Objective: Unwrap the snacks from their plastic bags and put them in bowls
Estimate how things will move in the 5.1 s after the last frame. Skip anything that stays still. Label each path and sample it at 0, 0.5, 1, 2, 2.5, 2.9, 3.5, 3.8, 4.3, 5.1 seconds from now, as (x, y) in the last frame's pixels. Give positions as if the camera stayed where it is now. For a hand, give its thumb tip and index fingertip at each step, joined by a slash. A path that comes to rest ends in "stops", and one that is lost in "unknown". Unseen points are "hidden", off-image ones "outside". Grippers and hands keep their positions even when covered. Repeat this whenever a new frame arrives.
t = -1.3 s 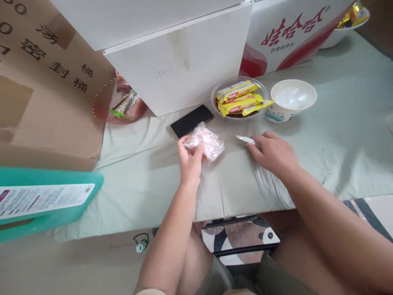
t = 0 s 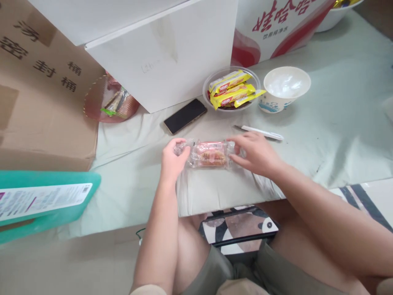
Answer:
clear plastic bag: (208, 154) (206, 160) (217, 169) (202, 160) (202, 160) (212, 162) (212, 158) (210, 158) (214, 161) (211, 162)
pink wrapped pastry snacks: (211, 155) (214, 156) (214, 156) (208, 160) (212, 163) (232, 147) (273, 25) (244, 57) (245, 62) (216, 96)
left hand: (187, 147)/(183, 142) (168, 140)/(165, 141) (194, 167)/(196, 150) (178, 141)/(178, 143) (178, 141)/(178, 142) (174, 141)/(175, 142) (178, 140)/(178, 141) (177, 138)/(177, 142) (183, 138)/(182, 141) (179, 140)/(179, 142)
right hand: (234, 151)/(228, 146) (234, 181)/(240, 189) (232, 150)/(225, 131) (217, 166)/(208, 160) (215, 166)/(209, 160) (223, 159)/(225, 140) (252, 59)/(275, 38) (231, 74)/(245, 65) (235, 73)/(242, 65) (224, 99)/(213, 96)

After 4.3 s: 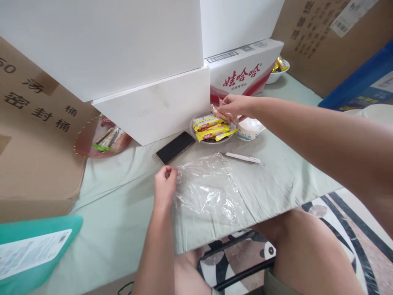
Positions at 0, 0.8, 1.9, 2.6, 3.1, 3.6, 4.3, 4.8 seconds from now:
pink wrapped pastry snacks: (222, 109) (207, 136) (205, 118) (203, 120) (206, 121) (216, 120) stops
left hand: (177, 170)/(177, 172) (173, 172)/(173, 173) (173, 171)/(174, 174) (179, 170)/(178, 172) (177, 169)/(177, 172) (175, 169)/(175, 172) (179, 168)/(179, 170) (170, 170)/(164, 164)
right hand: (216, 115)/(221, 109) (209, 139)/(201, 136) (197, 120)/(202, 110) (197, 123)/(198, 109) (199, 124)/(201, 123) (196, 110)/(197, 109) (213, 115)/(210, 111) (241, 154)/(239, 146)

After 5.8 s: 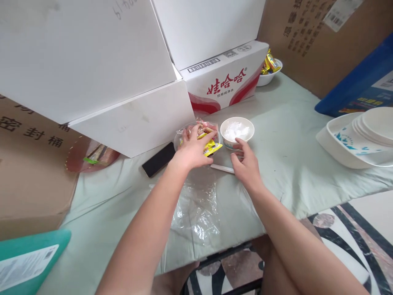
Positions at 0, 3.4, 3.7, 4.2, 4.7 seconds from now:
clear plastic bag: (196, 210) (196, 210) (196, 210) (196, 210) (195, 201)
pink wrapped pastry snacks: (206, 129) hidden (285, 67) (291, 69) (291, 69)
clear bowl of yellow snack packets: (201, 141) hidden (286, 77) (290, 83) (290, 83)
paper bowl with crumpled plastic: (237, 133) (274, 67) stops
left hand: (210, 163)/(214, 134) (285, 97)/(276, 75) (270, 107)/(272, 94) (160, 201)/(157, 184) (162, 199)/(156, 186)

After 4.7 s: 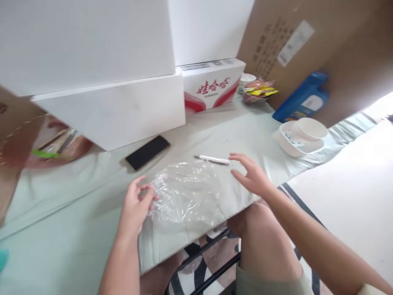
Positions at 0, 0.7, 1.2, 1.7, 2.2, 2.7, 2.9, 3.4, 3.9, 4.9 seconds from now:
clear plastic bag: (184, 195) (189, 201) (195, 207) (190, 197) (180, 198) (174, 197) (177, 191) (177, 197) (177, 196) (192, 199)
white paper bowl with blue pattern: hidden (313, 130) (290, 99) (189, 136) stops
left hand: (157, 188)/(147, 178) (182, 176)/(171, 174) (182, 176)/(172, 174) (156, 177)/(154, 181) (142, 188)/(142, 191) (144, 197)/(135, 184) (150, 215)/(139, 187) (148, 214)/(143, 201) (187, 250)/(198, 224) (162, 240)/(165, 236)
right hand: (233, 171)/(227, 162) (306, 135)/(317, 141) (269, 124)/(260, 126) (207, 163)/(203, 153) (188, 222)/(178, 203) (194, 213)/(185, 199) (203, 204)/(195, 194) (214, 233)/(203, 222) (215, 222)/(212, 224) (214, 191)/(217, 200)

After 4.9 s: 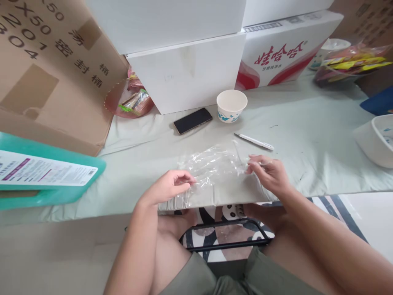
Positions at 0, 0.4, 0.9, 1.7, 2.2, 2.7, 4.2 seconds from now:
clear plastic bag: (218, 170) (218, 167) (224, 162) (222, 157) (229, 167) (231, 164) (228, 164)
left hand: (192, 186)/(194, 185) (190, 164)/(190, 166) (198, 159)/(195, 146) (213, 175)/(220, 159) (208, 169)/(209, 170) (216, 168)/(217, 163) (213, 160)/(216, 157)
right hand: (248, 162)/(248, 173) (252, 153)/(249, 160) (258, 146)/(263, 136) (225, 194)/(219, 168) (266, 158)/(258, 151) (230, 167)/(227, 167) (239, 161)/(236, 159)

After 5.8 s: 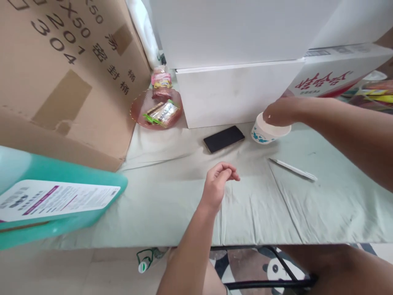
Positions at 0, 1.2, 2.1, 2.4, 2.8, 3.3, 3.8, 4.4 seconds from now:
white utility knife: (294, 170) (294, 170) (296, 171) (237, 164) (239, 166) (240, 171) stops
pink scalloped dish: (157, 110) (225, 152) (364, 153) (337, 160) stops
green-edged cracker packets: (161, 113) (225, 157) (343, 157) (322, 161) (301, 159) (304, 160) (327, 159) (321, 165)
left hand: (230, 168)/(233, 171) (253, 189)/(254, 194) (287, 171)/(286, 174) (237, 169)/(234, 162) (246, 172)/(249, 170) (251, 171)/(254, 173) (258, 174)/(257, 176) (260, 177)/(261, 178)
right hand: (255, 112)/(262, 112) (268, 192)/(270, 195) (349, 181)/(338, 182) (334, 190)/(328, 188) (311, 172)/(292, 144) (310, 164)/(304, 145) (344, 159)/(328, 145) (328, 176)/(324, 159)

